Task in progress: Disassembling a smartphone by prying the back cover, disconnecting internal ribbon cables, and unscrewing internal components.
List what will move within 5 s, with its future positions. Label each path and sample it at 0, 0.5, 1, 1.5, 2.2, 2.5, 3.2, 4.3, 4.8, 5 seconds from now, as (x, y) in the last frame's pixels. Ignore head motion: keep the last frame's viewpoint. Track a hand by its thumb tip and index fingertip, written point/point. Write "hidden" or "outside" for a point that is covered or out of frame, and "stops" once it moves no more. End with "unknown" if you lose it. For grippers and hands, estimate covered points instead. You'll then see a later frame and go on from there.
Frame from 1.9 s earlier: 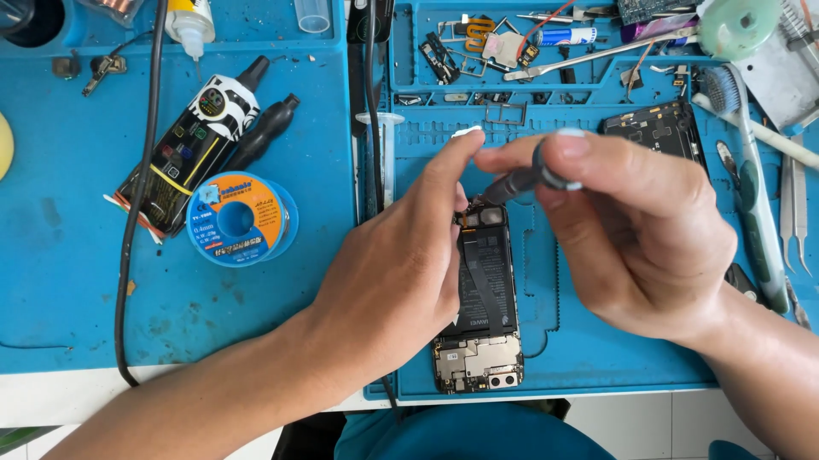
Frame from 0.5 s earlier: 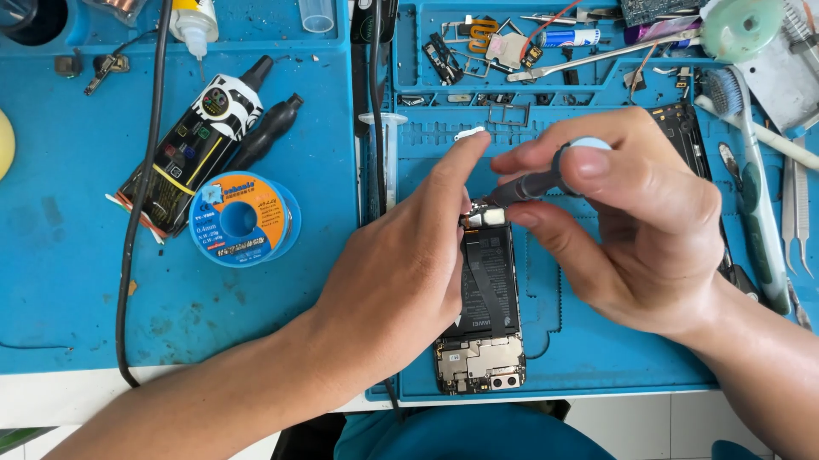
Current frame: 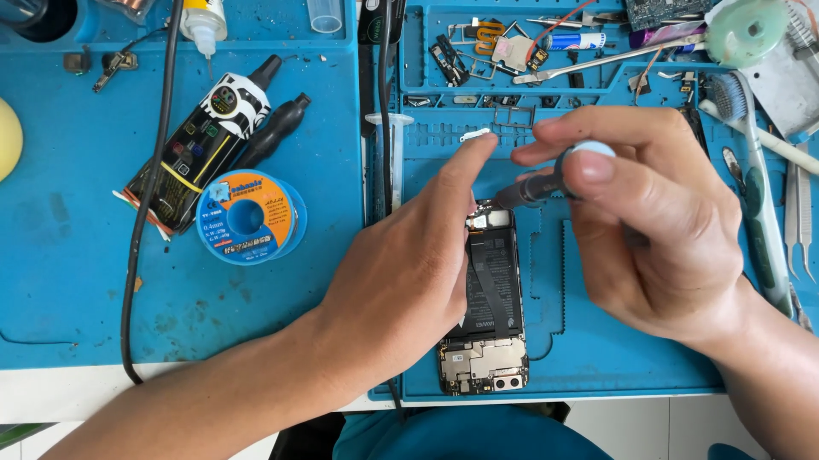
grey precision screwdriver: (540, 187) (545, 186) (576, 189) (575, 184) (581, 182) (579, 136) (563, 192) stops
left hand: (463, 246)/(486, 144) (466, 251)/(488, 147) (466, 252)/(489, 145) (462, 247)/(494, 150) (462, 220)/(485, 139) (475, 220)/(488, 148) (422, 227)/(466, 213) (450, 221)/(470, 208) (455, 220)/(473, 204) (454, 214)/(468, 209)
right hand: (573, 185)/(585, 164) (536, 222)/(591, 157) (573, 216)/(664, 155) (568, 216)/(636, 150) (570, 215)/(654, 141) (586, 157)/(655, 64) (571, 212)/(551, 184) (574, 202)/(562, 183) (568, 197)/(556, 180) (570, 196)/(559, 180)

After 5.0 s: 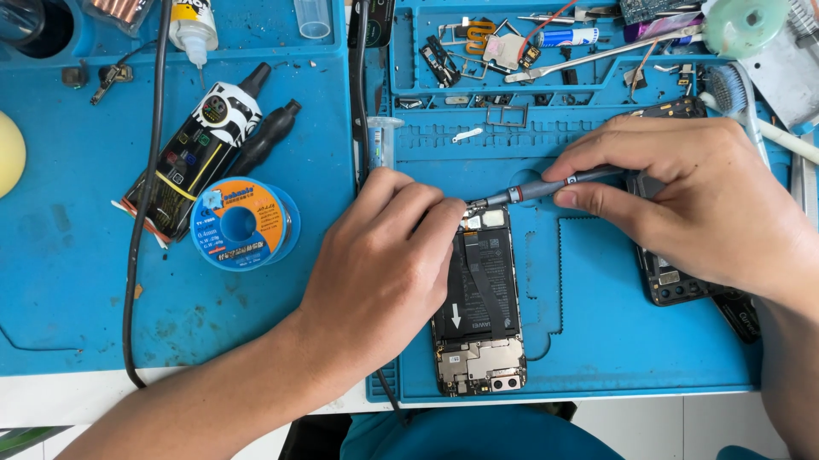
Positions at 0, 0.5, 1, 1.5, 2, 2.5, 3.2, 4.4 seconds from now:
grey precision screwdriver: (550, 187) (550, 183) (546, 181) (546, 179) (547, 180) (546, 183) (597, 152) (674, 122)
opened smartphone with exposed battery: (477, 299) (478, 298) (477, 299) (477, 300) (477, 301) (477, 301) (479, 302) (498, 301)
left hand: (442, 217)/(455, 212) (452, 225)/(460, 209) (452, 225)/(463, 195) (452, 228)/(460, 192) (449, 226)/(460, 195) (449, 230)/(461, 194) (460, 229)/(478, 202) (508, 231)/(516, 200)
right hand: (559, 196)/(547, 179) (558, 191)/(545, 177) (558, 189)/(545, 176) (560, 188)/(545, 175) (561, 188)/(543, 175) (561, 188)/(541, 173) (614, 153)/(607, 134) (655, 139)/(619, 153)

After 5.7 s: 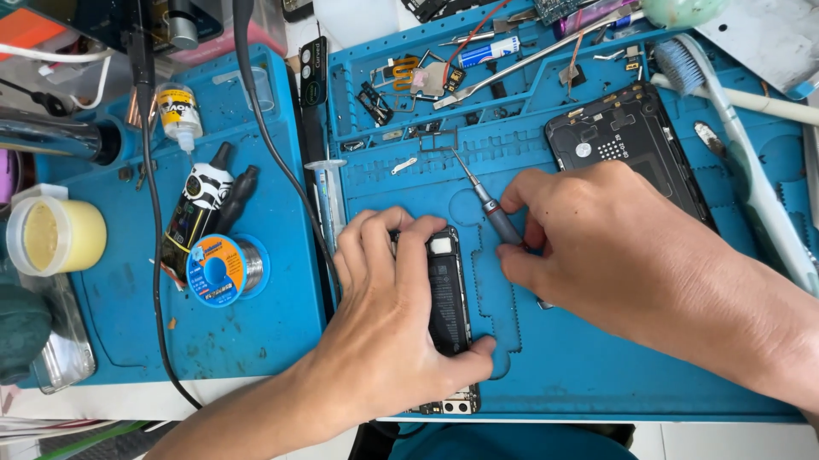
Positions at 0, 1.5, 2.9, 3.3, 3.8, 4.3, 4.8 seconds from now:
grey precision screwdriver: (499, 220) (459, 276) (470, 241) (535, 218) (517, 202) (472, 233) (299, 247)
opened smartphone with exposed battery: (435, 319) (441, 225) (376, 196) (388, 206) (420, 358) (410, 335) (371, 312)
left hand: (493, 350)/(435, 226) (370, 291)/(399, 210) (316, 265)/(347, 231) (324, 272)/(358, 235) (375, 356)/(370, 357) (360, 339)/(402, 324) (330, 321)/(340, 300)
right hand: (512, 259)/(521, 229) (535, 176)/(524, 140) (520, 262)/(538, 245) (602, 167)/(590, 102) (581, 245)/(555, 183) (536, 270)/(525, 224) (378, 174)/(370, 171)

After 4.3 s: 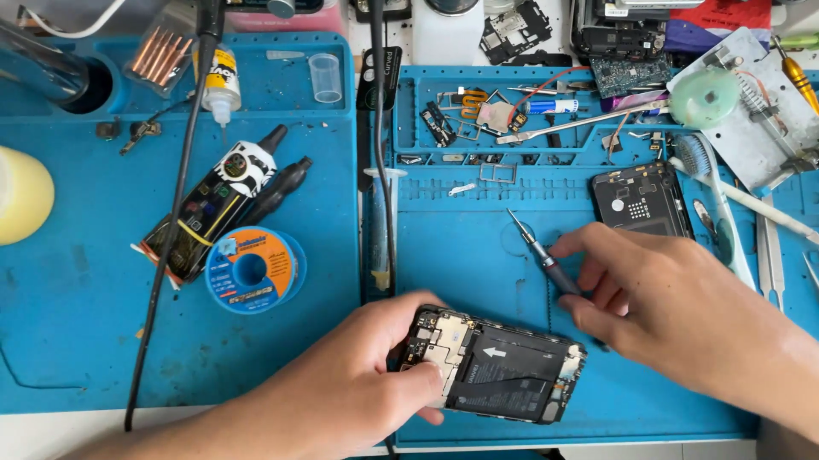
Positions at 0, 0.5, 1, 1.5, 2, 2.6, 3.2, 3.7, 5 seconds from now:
grey precision screwdriver: (554, 271) (468, 261) stops
opened smartphone with exposed battery: (493, 367) (461, 342) (460, 341) (459, 338) (446, 343) (439, 346) (444, 343) (461, 339) (463, 348)
small silver metal bracket: (462, 189) (451, 199) hidden hidden hidden hidden (427, 318) (439, 313) (441, 317)
left hand: (441, 369)/(473, 355) (410, 348)/(415, 326) (406, 351)/(417, 328) (406, 350)/(421, 325) (402, 352)/(420, 333) (400, 352)/(418, 333) (431, 329)/(430, 321) (434, 328)/(433, 320) (444, 335)/(441, 330)
right hand: (573, 309)/(563, 267) (453, 200)/(442, 195) (485, 203)/(469, 215) (480, 341)/(481, 334) (465, 354)/(440, 335) (446, 347)/(429, 325) (459, 339)/(433, 310) (466, 318)/(458, 298) (451, 320)/(456, 317)

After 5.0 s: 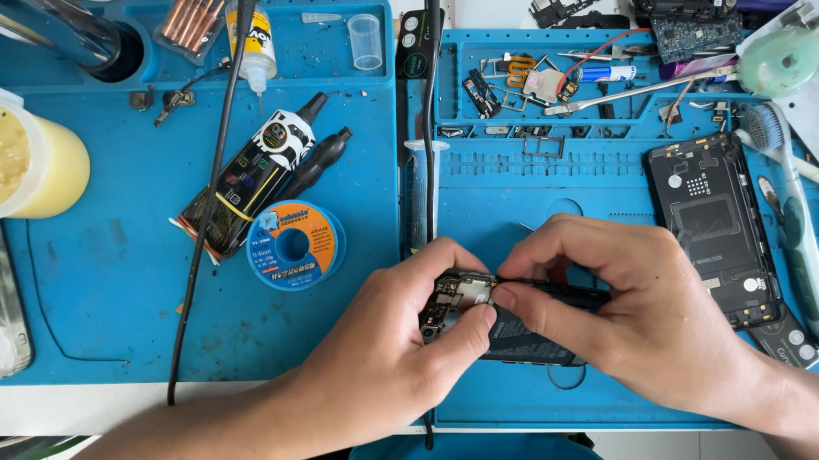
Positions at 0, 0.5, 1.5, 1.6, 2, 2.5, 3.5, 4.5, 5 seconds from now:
opened smartphone with exposed battery: (514, 325) (520, 330) (522, 342) (524, 346) (527, 348) (519, 347) (518, 340) (519, 330) (515, 327)
left hand: (494, 311)/(489, 305) (498, 326)/(495, 304) (503, 351)/(502, 317) (505, 358)/(503, 324) (503, 364)/(507, 322) (502, 359)/(502, 323) (503, 344)/(500, 320) (491, 332)/(487, 321) (490, 329)/(491, 313)
right hand: (502, 295)/(505, 292) (507, 301)/(510, 298) (519, 316)/(528, 324) (523, 322)/(527, 325) (523, 329)/(521, 322) (522, 336)/(517, 324) (512, 330)/(518, 319) (522, 309)/(512, 295) (523, 302)/(499, 289)

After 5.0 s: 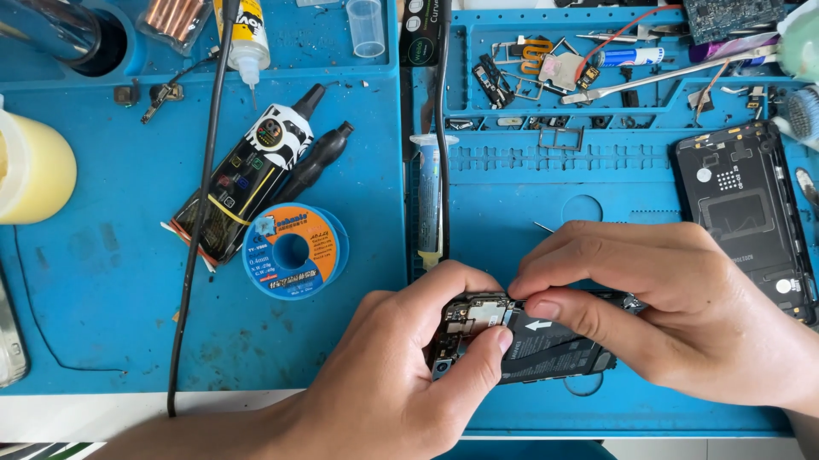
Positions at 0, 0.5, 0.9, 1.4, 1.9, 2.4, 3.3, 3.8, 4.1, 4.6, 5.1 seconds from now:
opened smartphone with exposed battery: (530, 336) (533, 335) (528, 331) (529, 320) (534, 321) (562, 315) (545, 309) (547, 314) (545, 316) (543, 315) (546, 345)
left hand: (504, 338)/(504, 320) (505, 336)/(503, 316) (501, 334)/(505, 308) (480, 340)/(507, 298) (474, 327)/(522, 308) (514, 314)/(527, 228) (537, 320)/(539, 213) (544, 313)/(555, 222) (540, 313)/(548, 223) (532, 316)/(534, 228) (536, 345)/(535, 226)
right hand: (540, 311)/(513, 295) (535, 311)/(519, 290) (536, 320)/(515, 303) (513, 337)/(506, 287) (541, 309)/(520, 284) (597, 281)/(584, 266) (606, 287)/(603, 254) (585, 270)/(581, 252) (576, 257)/(585, 253) (640, 275)/(649, 275) (674, 173)/(659, 166)

